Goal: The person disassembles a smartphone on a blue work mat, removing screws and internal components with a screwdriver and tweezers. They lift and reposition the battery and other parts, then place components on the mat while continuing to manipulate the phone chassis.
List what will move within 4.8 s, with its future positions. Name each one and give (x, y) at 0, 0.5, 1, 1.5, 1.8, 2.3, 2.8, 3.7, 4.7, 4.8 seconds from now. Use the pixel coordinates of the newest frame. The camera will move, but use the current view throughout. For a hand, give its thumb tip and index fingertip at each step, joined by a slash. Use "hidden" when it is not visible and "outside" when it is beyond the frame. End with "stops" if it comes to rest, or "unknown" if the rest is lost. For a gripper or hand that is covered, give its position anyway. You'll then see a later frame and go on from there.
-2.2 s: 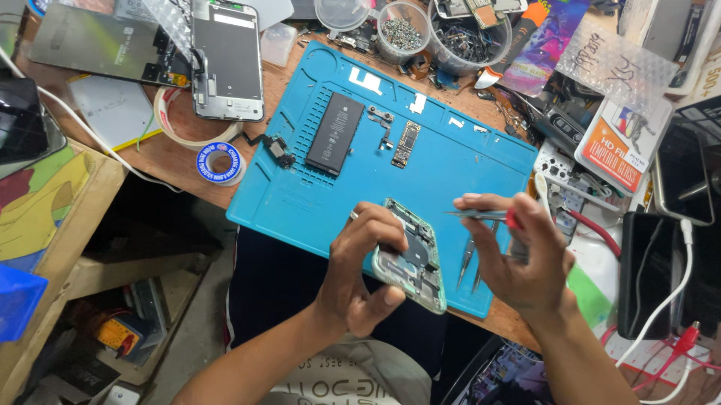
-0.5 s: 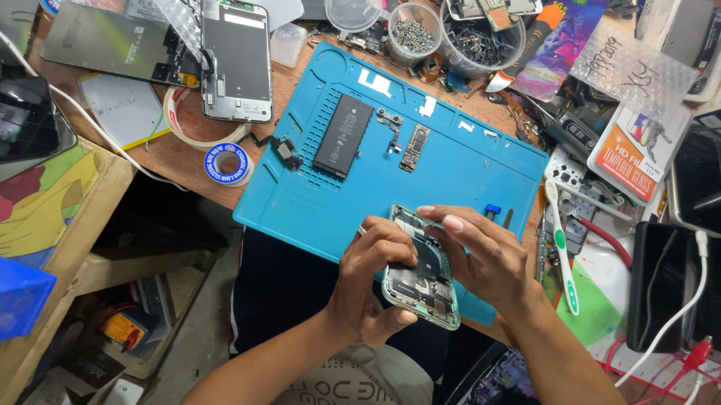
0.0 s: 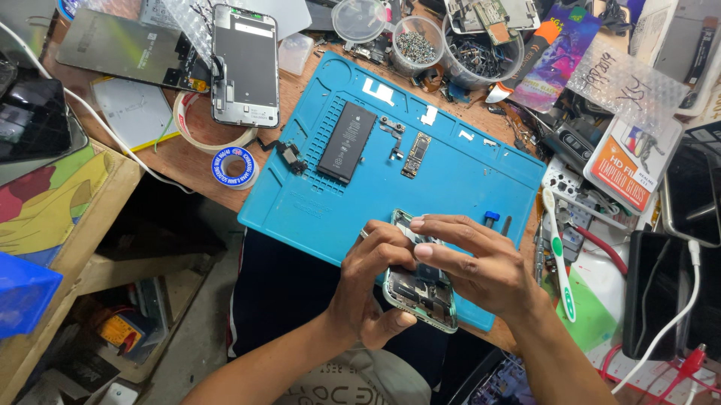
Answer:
left hand: (414, 317)/(409, 270) (414, 318)/(415, 265) (416, 319)/(416, 263) (417, 317)/(410, 265) (421, 313)/(410, 249) (420, 313)/(405, 252) (419, 312)/(405, 250) (417, 310)/(404, 246) stops
right hand: (428, 262)/(419, 245) (423, 270)/(408, 247) (429, 266)/(411, 252) (429, 256)/(422, 241) (441, 236)/(443, 218) (446, 232)/(451, 213) (447, 230)/(459, 211) (425, 256)/(426, 239) (432, 258)/(428, 246) (431, 247)/(431, 233)

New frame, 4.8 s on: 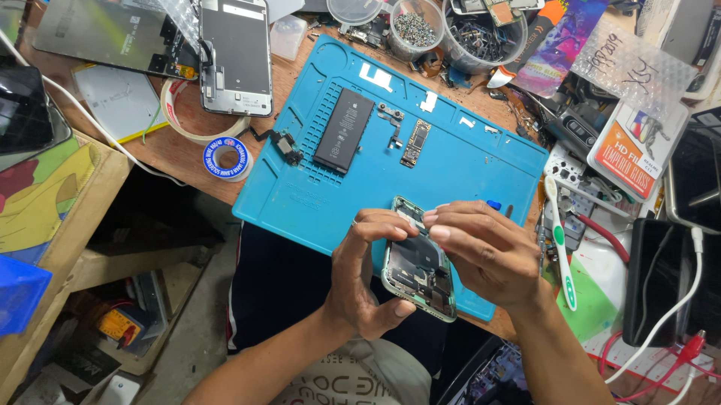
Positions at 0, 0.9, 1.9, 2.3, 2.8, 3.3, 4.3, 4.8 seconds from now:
red-capped precision screwdriver: hidden (457, 224) (440, 225) (442, 225) (444, 224) stops
right hand: (430, 243)/(431, 229) (447, 227)/(462, 209) (429, 245)/(437, 229) (435, 240)/(438, 229) (430, 255)/(426, 241) (446, 230)/(449, 216) (452, 229)/(456, 215) (453, 230)/(458, 213)

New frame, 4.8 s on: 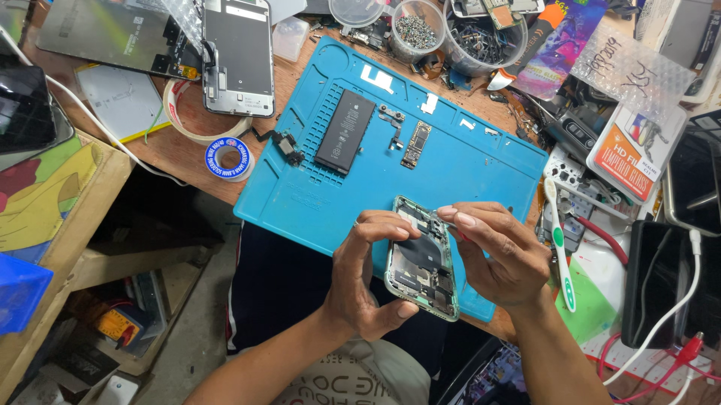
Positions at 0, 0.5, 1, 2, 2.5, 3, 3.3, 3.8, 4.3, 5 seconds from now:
red-capped precision screwdriver: (449, 223) (450, 223) (502, 203) (566, 186) (584, 181) (619, 177) stops
left hand: (417, 307)/(403, 237) (417, 308)/(403, 237) (428, 338)/(416, 282) (492, 205)/(488, 182) (507, 185)/(502, 186) (510, 141)/(512, 150) (507, 145)/(514, 152) (502, 148)/(512, 150) (489, 146)/(510, 147) (502, 133)/(518, 137)
right hand: (454, 230)/(459, 214) (455, 230)/(460, 215) (509, 207)/(537, 188) (577, 188)/(628, 169) (595, 185)/(650, 165) (625, 182)/(688, 166) (631, 176)/(695, 159) (634, 177)/(695, 161) stops

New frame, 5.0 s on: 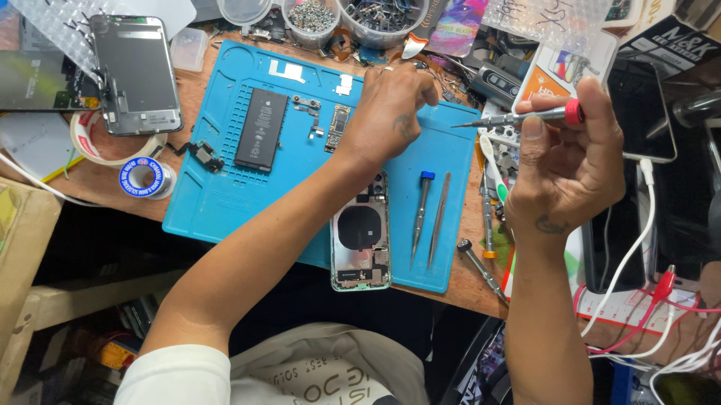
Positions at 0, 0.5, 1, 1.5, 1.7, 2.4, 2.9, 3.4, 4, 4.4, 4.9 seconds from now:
red-capped precision screwdriver: (518, 119) (469, 147) (388, 187) (386, 185) (381, 194) (372, 197) hidden hidden hidden hidden (358, 207)
left hand: (414, 101)/(430, 102) (362, 144)/(369, 145) (339, 315)/(341, 225) (351, 310)/(342, 242) (350, 300)/(340, 235) (351, 298)/(342, 233) (346, 299)/(339, 235) (344, 299)/(342, 234) (346, 299)/(341, 236) (342, 298)/(331, 224) (344, 296)/(329, 229)
right hand: (531, 122)/(582, 93) (482, 144)/(519, 114) (393, 192)/(405, 173) (394, 189)/(406, 173) (384, 197)/(386, 183) (380, 197)/(373, 186) (365, 221)/(351, 209) (368, 225)/(349, 217) (363, 218)/(351, 207) (368, 211)/(357, 202) (361, 212)/(353, 203)

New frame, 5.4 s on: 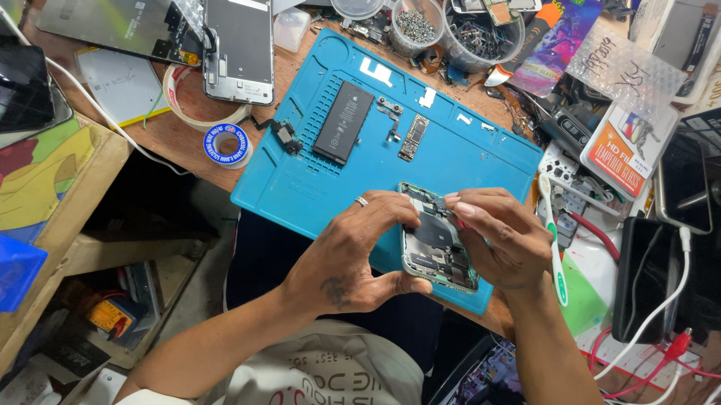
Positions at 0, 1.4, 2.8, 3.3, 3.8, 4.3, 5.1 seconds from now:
open green phone chassis: (437, 236) (436, 237) (416, 244) stops
red-capped precision screwdriver: (452, 213) (459, 204) (509, 178) (534, 182) (536, 181) (589, 177) (648, 173)
left hand: (431, 299)/(412, 231) (429, 301)/(410, 229) (382, 312)/(402, 263) (454, 206)/(449, 184) (466, 199)/(462, 189) (481, 184)/(477, 180) (494, 136)/(505, 145)
right hand: (450, 219)/(456, 205) (456, 208)/(468, 190) (512, 185)/(569, 157) (539, 187)/(602, 161) (539, 188)/(605, 161) (594, 180)/(678, 165) (650, 179)/outside

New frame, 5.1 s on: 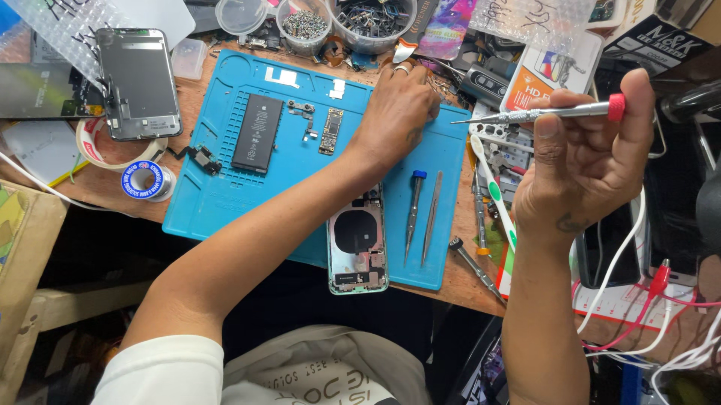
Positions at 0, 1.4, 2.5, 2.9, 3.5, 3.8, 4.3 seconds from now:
red-capped precision screwdriver: (541, 114) (538, 116) (538, 116) (536, 117) (452, 186) (446, 184) (446, 184)
left hand: (414, 112)/(428, 118) (406, 125)/(418, 117) (410, 129)/(426, 120) (404, 102)/(425, 93) (363, 204)/(354, 182) (365, 217)/(354, 185) (355, 186)/(344, 184)
right hand: (542, 119)/(629, 88) (545, 124)/(626, 90) (543, 124)/(623, 89) (536, 122)/(616, 84) (443, 172)/(447, 135) (439, 175)/(444, 137) (384, 186)/(380, 168)

